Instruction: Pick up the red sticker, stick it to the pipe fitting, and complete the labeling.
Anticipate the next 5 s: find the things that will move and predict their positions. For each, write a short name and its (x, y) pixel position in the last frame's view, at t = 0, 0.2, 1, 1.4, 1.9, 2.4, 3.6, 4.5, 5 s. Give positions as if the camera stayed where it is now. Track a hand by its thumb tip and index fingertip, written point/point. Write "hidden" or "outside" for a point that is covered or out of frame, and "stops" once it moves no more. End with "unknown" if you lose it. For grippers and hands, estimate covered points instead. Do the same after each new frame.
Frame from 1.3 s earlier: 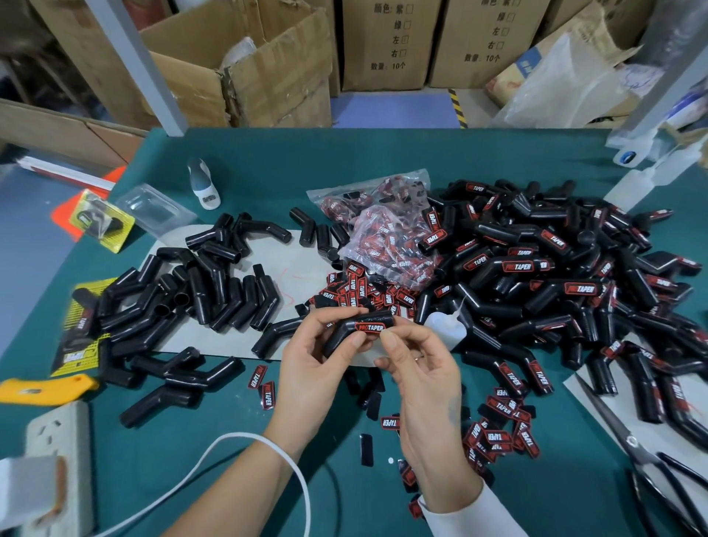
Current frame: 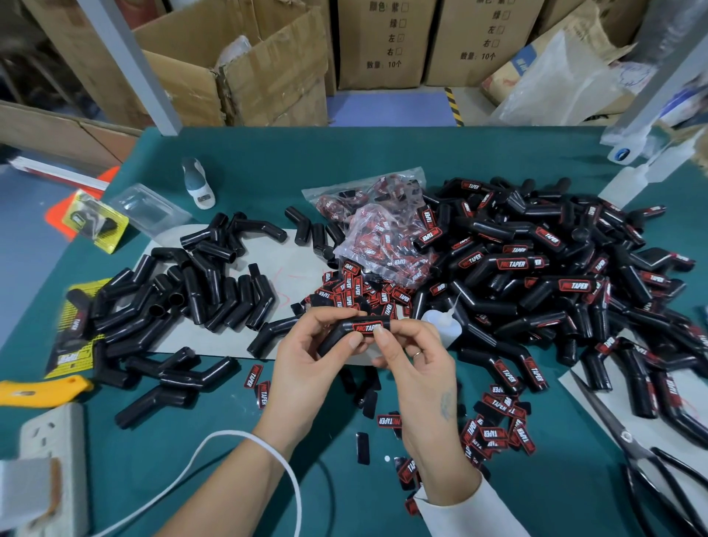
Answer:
black angled pipe fitting with red label: (350, 327) (348, 327) (347, 332) (348, 334) (347, 333) (346, 335) (350, 342) stops
left hand: (357, 335)/(353, 315) (355, 335)/(351, 315) (356, 338)/(342, 331) (352, 337)/(364, 336) (355, 336)/(369, 326) (352, 339)/(366, 327) (355, 342)/(374, 327) (356, 343)/(365, 325) (360, 345)/(370, 328)
right hand: (380, 328)/(380, 325) (377, 330)/(377, 324) (369, 336)/(367, 339) (373, 335)/(369, 342) (380, 334)/(366, 340) (385, 325)/(368, 345) (368, 343)/(363, 339) (374, 342)/(364, 339) (382, 331)/(376, 353)

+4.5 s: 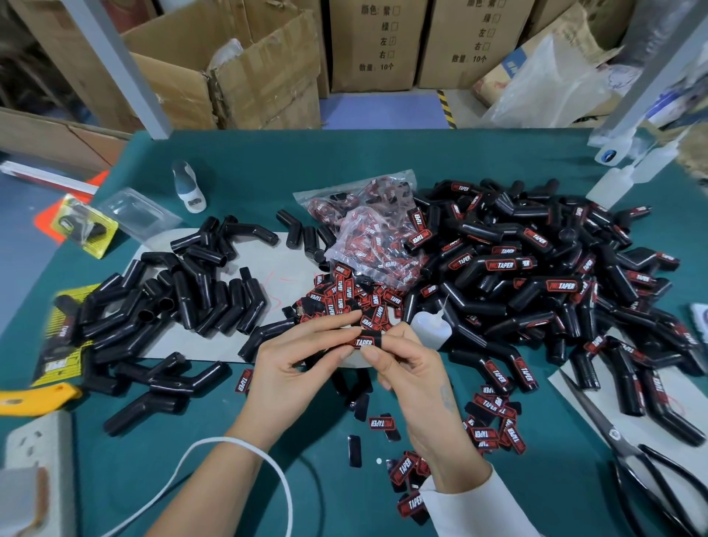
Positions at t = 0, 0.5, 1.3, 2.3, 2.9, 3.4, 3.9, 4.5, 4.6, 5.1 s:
right hand: (364, 344)/(354, 342) (372, 334)/(365, 356) (368, 347)/(367, 332) (368, 347)/(372, 332) (371, 346)/(367, 335) (368, 344)/(370, 335) (364, 351)/(377, 323) stops

